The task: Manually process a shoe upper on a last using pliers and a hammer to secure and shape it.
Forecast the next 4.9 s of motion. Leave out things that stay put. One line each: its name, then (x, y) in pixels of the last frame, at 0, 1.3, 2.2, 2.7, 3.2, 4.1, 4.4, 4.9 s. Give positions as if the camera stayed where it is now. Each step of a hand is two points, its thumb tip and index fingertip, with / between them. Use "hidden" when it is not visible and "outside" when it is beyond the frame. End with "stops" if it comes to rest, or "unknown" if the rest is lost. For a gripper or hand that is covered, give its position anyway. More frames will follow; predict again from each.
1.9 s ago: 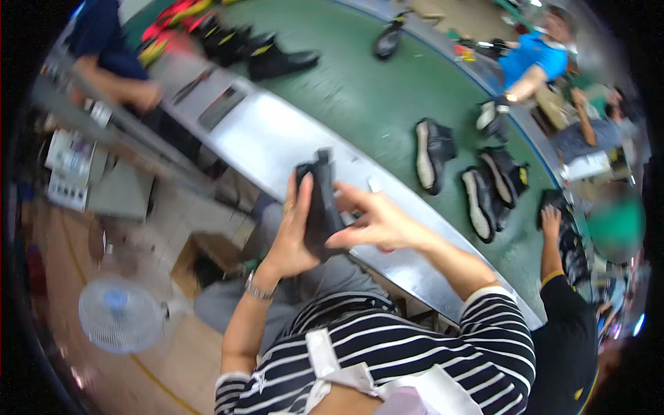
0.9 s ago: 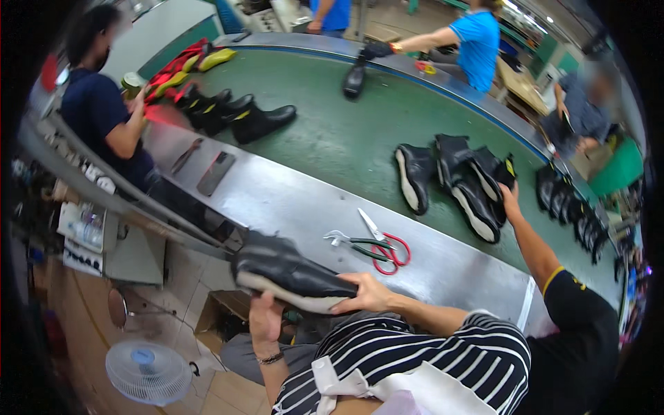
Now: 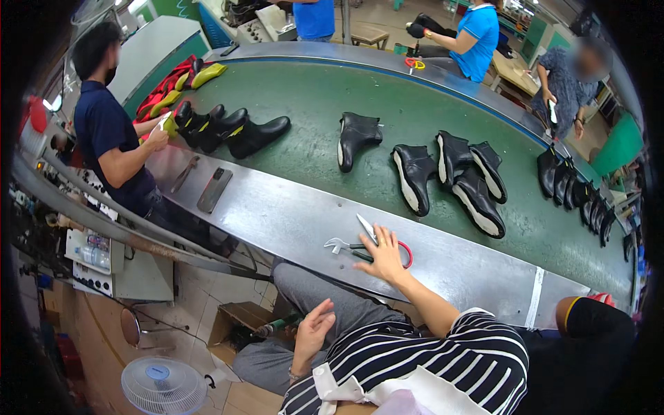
black ankle boot on a last: (256, 136) (256, 136) (256, 136) (256, 136) (256, 136) (256, 136) (256, 136) (274, 129)
left hand: (332, 318)/(326, 300) (345, 311)/(347, 292) (350, 350)/(364, 359) (307, 397)/(317, 391) (385, 286)/(384, 277) (382, 287)/(381, 275) (373, 288)/(364, 269) (338, 261)/(314, 244)
right hand: (356, 262)/(362, 236) (352, 264)/(353, 242) (335, 264)/(329, 250) (330, 258)/(322, 245) (308, 256)/(304, 241) (311, 256)/(307, 241) (308, 238)/(304, 222) (239, 143)/(243, 126)

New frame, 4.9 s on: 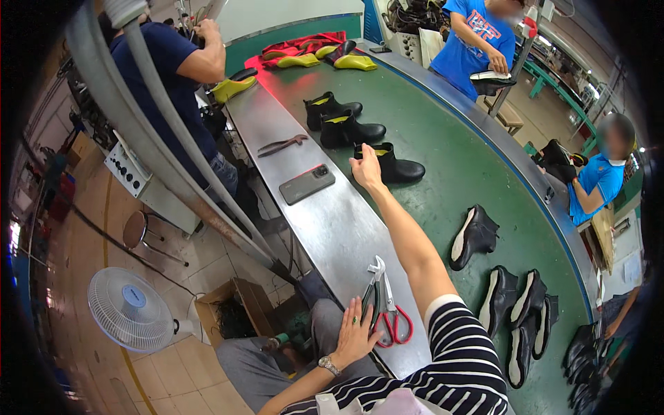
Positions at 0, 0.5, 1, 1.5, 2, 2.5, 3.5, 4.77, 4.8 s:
black ankle boot on a last: (392, 166) (380, 180) (333, 331) (293, 355) (274, 382) (294, 367) (304, 367) (299, 362) (301, 361)
green-handled lasting pliers: (375, 287) (375, 287) (375, 287) (375, 287) (382, 275) (290, 357) (277, 351) (253, 345) (252, 336)
thin black band: hidden hidden hidden hidden (251, 374) (266, 356) (270, 358) (267, 353) (268, 352)
left hand: (382, 332)/(371, 304) (363, 328)/(346, 299) (342, 384)/(312, 322) (310, 404)/(278, 363) (250, 386)/(263, 376) (264, 364)/(246, 347) (252, 341)/(252, 327) stops
right hand: (351, 158)/(364, 143) (383, 163)/(388, 168) (323, 304)/(332, 312) (356, 285)/(362, 273) (374, 279)/(388, 261) (294, 371)/(289, 338) (297, 360)/(279, 335) (276, 346)/(255, 319) (275, 344)/(256, 315)

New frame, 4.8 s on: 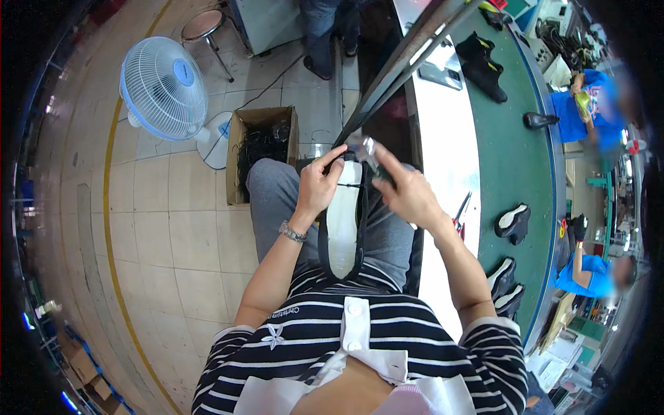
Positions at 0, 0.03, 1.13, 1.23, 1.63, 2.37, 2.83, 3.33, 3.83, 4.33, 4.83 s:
black ankle boot on a last: (343, 216) (346, 215) (329, 216) (341, 216) (345, 216) (344, 208) (345, 203) (332, 208) (343, 222) (347, 222) (344, 226)
green-handled lasting pliers: (375, 164) (385, 154) (444, 184) (444, 184) (444, 184) (444, 184) (446, 177) (446, 197) (333, 246) (341, 243) (336, 190)
red-handled scissors: (460, 219) (460, 219) (454, 229) (451, 226) (385, 236) (450, 226) stops
left hand: (342, 162)/(345, 149) (342, 162)/(345, 149) (347, 183)/(346, 177) (346, 179)/(343, 177) (343, 178)/(340, 179) (330, 190)/(331, 187) (261, 152)/(243, 137) (316, 221)/(300, 232) (319, 236)/(314, 238) (327, 204)/(337, 189) (338, 211)/(331, 185)
right hand: (381, 180)/(383, 142) (384, 178)/(388, 139) (446, 236)/(441, 230) (440, 242)/(432, 235) (394, 239)/(371, 265) (447, 225)/(450, 216) (432, 172)/(453, 164) (450, 175)/(441, 182) (368, 260)/(346, 224) (368, 260)/(345, 231) (371, 195)/(347, 167)

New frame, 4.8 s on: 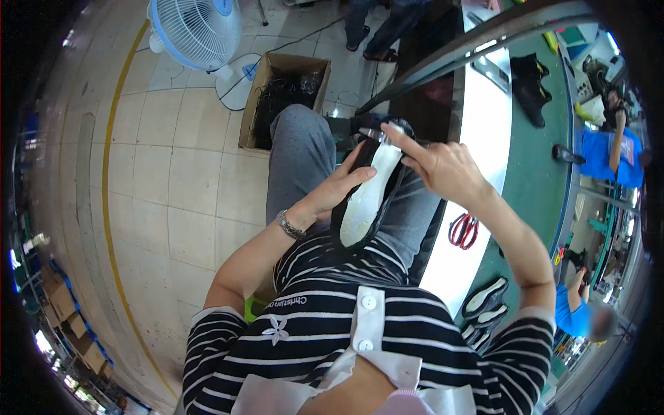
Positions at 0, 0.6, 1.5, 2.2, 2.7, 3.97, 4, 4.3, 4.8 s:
black ankle boot on a last: (370, 188) (371, 179) (378, 176) (376, 178) (403, 173) (419, 153) (419, 153) (418, 154) (415, 146)
green-handled lasting pliers: (392, 144) (388, 163) (365, 198) (368, 238) (437, 216) (476, 178) (475, 179) (481, 184) (505, 161)
left hand: (374, 169)/(367, 142) (376, 180)/(367, 143) (366, 221)/(355, 173) (350, 237)/(354, 215) (399, 233)/(396, 214) (417, 178)/(444, 141) (416, 177)/(443, 141) (416, 176)/(442, 146) (421, 168)/(440, 142)
right hand: (410, 161)/(393, 127) (404, 184)/(387, 146) (388, 216)/(366, 180) (385, 244)/(352, 225) (427, 236)/(435, 200) (440, 192)/(455, 168) (439, 193)/(454, 170) (448, 196)/(459, 169) (466, 167)/(481, 140)

